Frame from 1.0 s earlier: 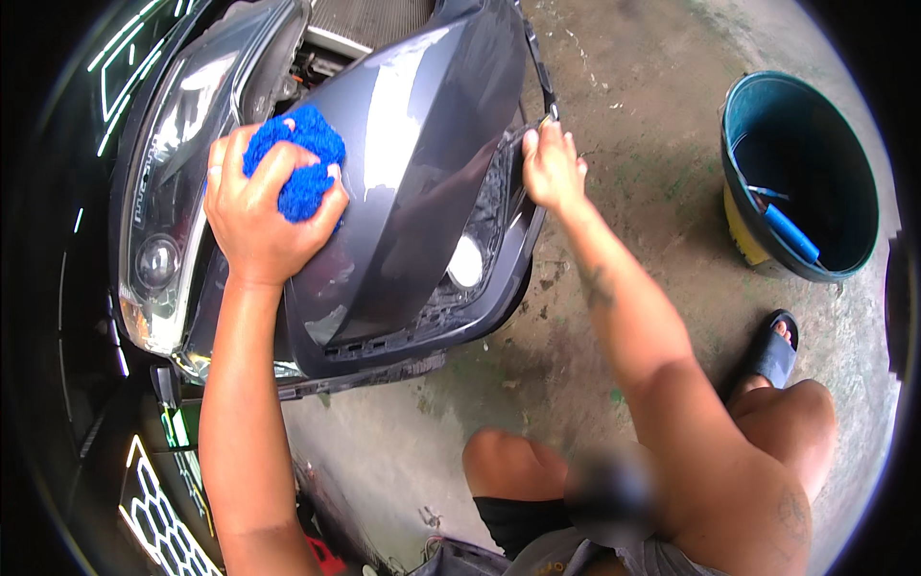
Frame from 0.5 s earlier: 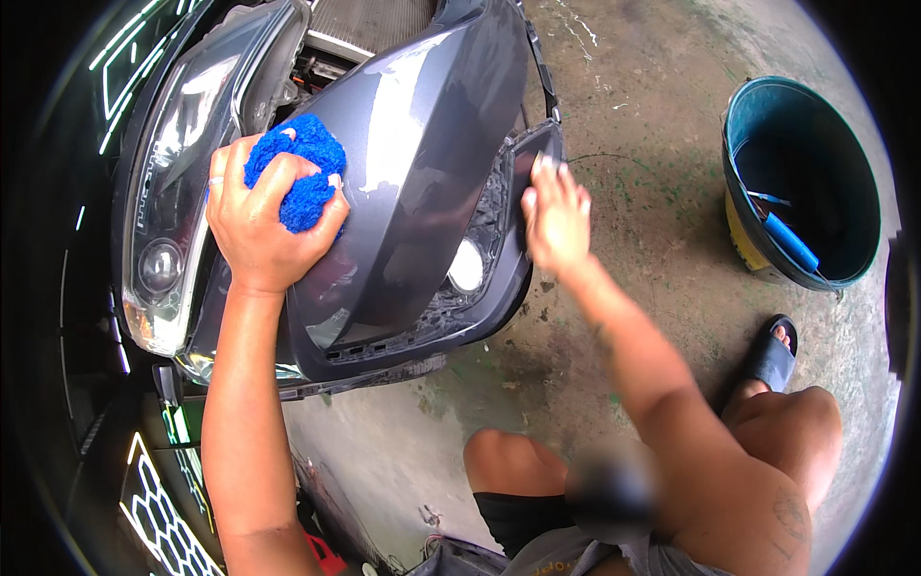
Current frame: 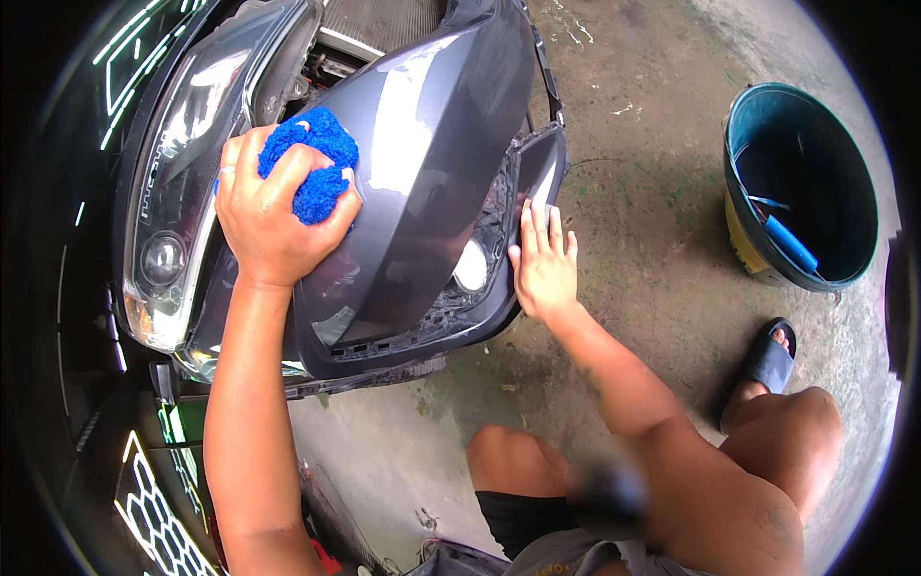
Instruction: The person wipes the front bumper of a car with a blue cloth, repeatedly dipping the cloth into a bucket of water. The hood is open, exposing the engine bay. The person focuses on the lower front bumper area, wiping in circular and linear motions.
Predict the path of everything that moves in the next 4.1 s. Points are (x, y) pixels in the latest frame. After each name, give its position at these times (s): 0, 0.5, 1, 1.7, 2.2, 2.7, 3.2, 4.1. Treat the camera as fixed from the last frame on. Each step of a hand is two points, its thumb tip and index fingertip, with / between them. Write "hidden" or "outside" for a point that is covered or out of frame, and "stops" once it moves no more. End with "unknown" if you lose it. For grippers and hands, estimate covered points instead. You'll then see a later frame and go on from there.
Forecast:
right hand: (521, 233)/(539, 195) (529, 229)/(540, 191) (521, 211)/(530, 167) (513, 191)/(528, 149) (549, 137)/(566, 123) (518, 286)/(533, 248) (535, 222)/(551, 187) (549, 202)/(557, 166)

